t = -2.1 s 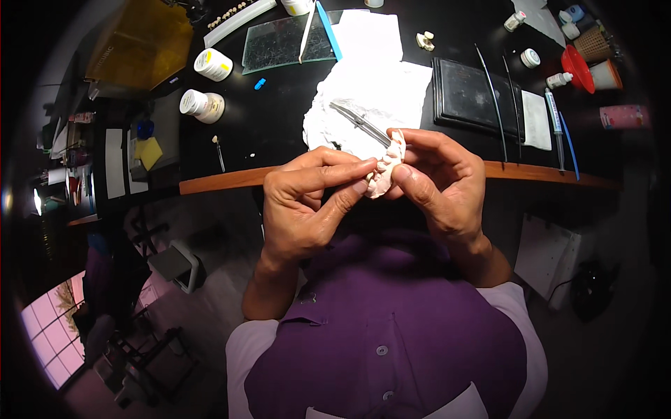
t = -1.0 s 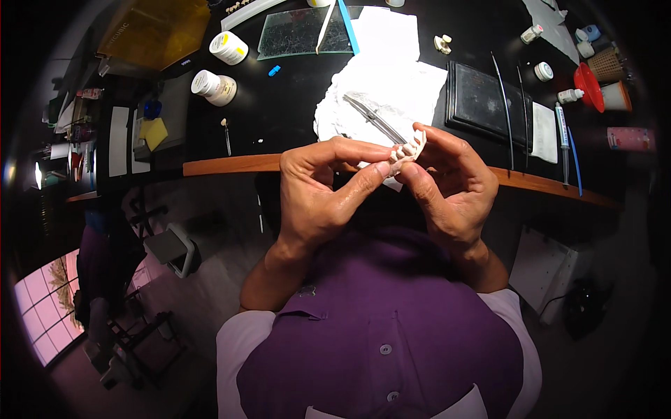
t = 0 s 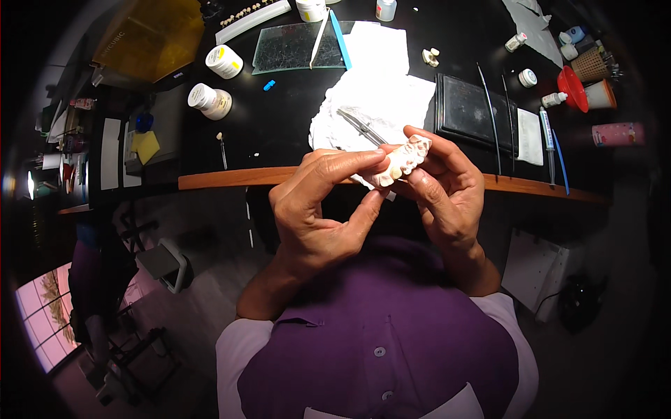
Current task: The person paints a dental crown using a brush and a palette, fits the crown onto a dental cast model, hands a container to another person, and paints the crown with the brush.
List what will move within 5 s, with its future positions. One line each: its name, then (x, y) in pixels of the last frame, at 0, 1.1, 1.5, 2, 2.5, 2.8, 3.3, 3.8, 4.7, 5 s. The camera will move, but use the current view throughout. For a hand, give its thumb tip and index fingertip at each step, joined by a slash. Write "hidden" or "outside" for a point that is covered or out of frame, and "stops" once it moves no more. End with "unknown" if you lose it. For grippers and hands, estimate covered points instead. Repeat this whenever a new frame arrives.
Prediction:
white dental cast model: (399, 161) outside hidden hidden hidden hidden outside (135, 187) hidden hidden
red plastic bin with papers: hidden hidden hidden hidden hidden hidden outside (58, 272) (58, 214) (64, 175)
left hand: (376, 188)/(378, 150) (283, 133)/(280, 123) (280, 129)/(279, 122) (296, 126)/(293, 119) (288, 134)/(285, 127) (289, 133)/(285, 124) (199, 131)/(157, 108) (112, 210)/(110, 186) (70, 223)/(73, 220) (74, 191)/(76, 188)
right hand: (414, 168)/(407, 123) outside unknown

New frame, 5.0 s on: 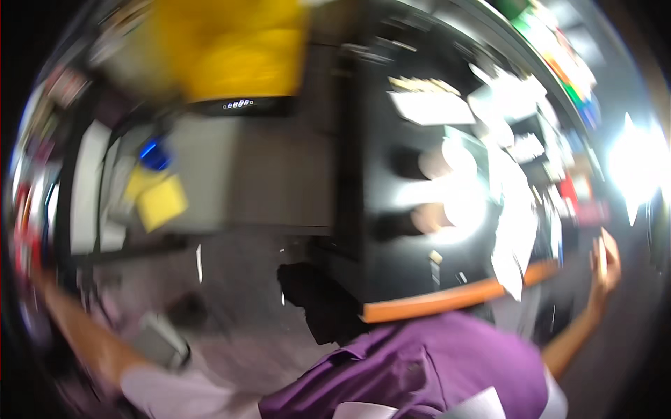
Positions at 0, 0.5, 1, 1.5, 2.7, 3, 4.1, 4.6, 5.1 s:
dental crown on small firing stand: (546, 205) (546, 205) (539, 200) (550, 208) hidden outside (567, 234) (564, 238) (565, 240)
left hand: (31, 226)/(34, 221) (42, 276)/(40, 271) (216, 368)/(186, 353) (305, 377)/(277, 352) outside (425, 407)/(495, 365) (539, 238)/(539, 228) (535, 246)/(538, 234) (538, 246)/(539, 236)
right hand: (600, 242)/(600, 230) (576, 243)/(576, 235) (525, 195)/(536, 157) (534, 197)/(544, 161) unknown

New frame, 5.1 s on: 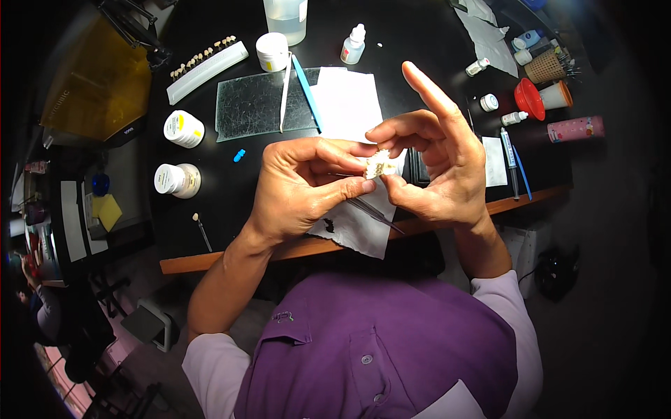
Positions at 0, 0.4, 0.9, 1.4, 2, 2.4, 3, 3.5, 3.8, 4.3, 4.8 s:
dental crown on small firing stand: (380, 164) (379, 168) (374, 179) (368, 180) (360, 167) (357, 160) stops
thin black-handled brush: hidden hidden (484, 140) (483, 149) (488, 145) (486, 163) (422, 204) (410, 205) stops
left hand: (367, 182)/(364, 163) (368, 187)/(369, 159) (365, 202)/(375, 153) (368, 203)/(371, 154) (369, 187)/(364, 147) (368, 180)/(362, 141) (367, 177)/(356, 146) stops
right hand: (391, 169)/(407, 64) (390, 176)/(410, 70) (386, 183)/(420, 87) (476, 145)/(480, 132) (490, 145)/(492, 149) (492, 168)/(480, 142) (412, 197)/(406, 173) (400, 197)/(400, 181) (401, 192)/(400, 179) stops

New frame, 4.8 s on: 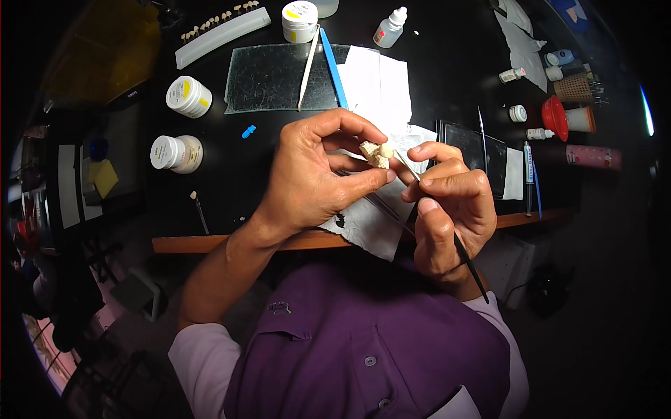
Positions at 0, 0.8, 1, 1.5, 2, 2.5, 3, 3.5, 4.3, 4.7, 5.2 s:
thin black-handled brush: (446, 222) (444, 223) (445, 225) (445, 225) (439, 224) (445, 222) (446, 221) (447, 224) (459, 230) (455, 227) (456, 224)

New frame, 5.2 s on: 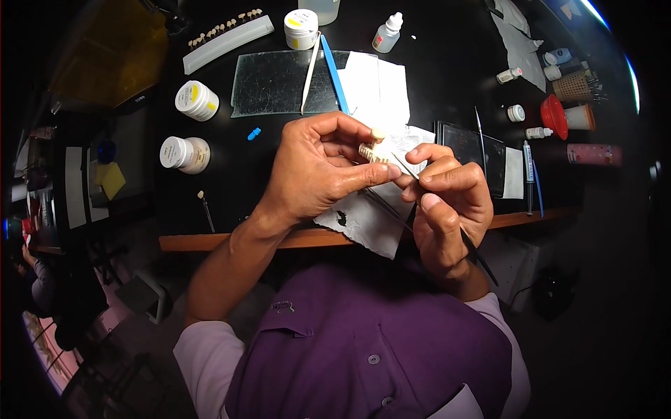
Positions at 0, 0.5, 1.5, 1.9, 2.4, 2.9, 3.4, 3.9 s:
dental crown on small firing stand: (372, 148) (374, 149) (355, 134) stops
thin black-handled brush: (449, 215) (448, 219) (439, 203) (438, 208) (426, 206) (420, 213) stops
left hand: (388, 167)/(377, 139) (385, 173)/(378, 136) (349, 156)/(365, 112) (347, 156)/(362, 115) (349, 154)/(361, 117) (350, 156)/(364, 117) (353, 157)/(366, 118) (356, 161)/(366, 120)
right hand: (428, 194)/(429, 183) (428, 196)/(432, 184) (399, 171)/(408, 158) (403, 174)/(409, 161) (405, 177)/(416, 170) (394, 183)/(406, 180) (398, 185)/(408, 184) (400, 182)/(410, 181)

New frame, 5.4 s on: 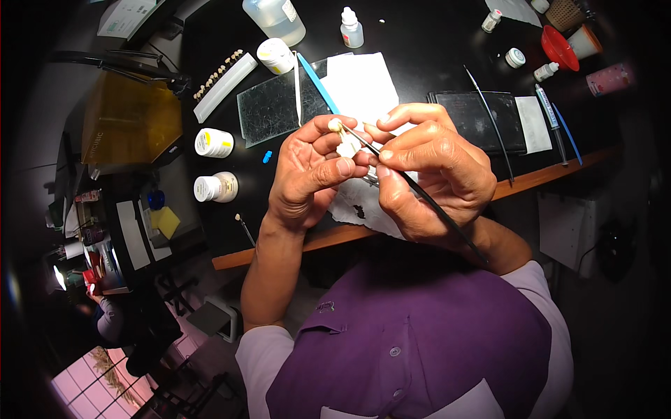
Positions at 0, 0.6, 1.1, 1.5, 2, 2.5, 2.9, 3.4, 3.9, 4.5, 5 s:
dental crown on small firing stand: (344, 138) (341, 137) (345, 136) (356, 138) (344, 154) (342, 169) (345, 182) (347, 184) (345, 184) (348, 192) (330, 201)
thin black-handled brush: (419, 191) (419, 188) (441, 177) (490, 136) (466, 126) (461, 139) stops
left hand: (343, 160)/(350, 115) (337, 158)/(348, 114) (336, 156)/(349, 111) (367, 160)/(346, 111) (365, 163)/(344, 131) (362, 179)/(341, 149) (364, 190)/(343, 160) (367, 193)/(347, 165) (365, 194)/(346, 167) (365, 198)/(346, 173) (349, 205)/(327, 185)
right hand: (389, 164)/(391, 160) (392, 161)/(390, 158) (403, 158)/(406, 143) (470, 110)/(470, 101) (477, 118)/(462, 109) (479, 117)/(461, 107) (478, 118)/(463, 107) (479, 116)/(463, 107) (488, 117)/(471, 105) (489, 120)/(471, 107) (480, 124)/(466, 118)

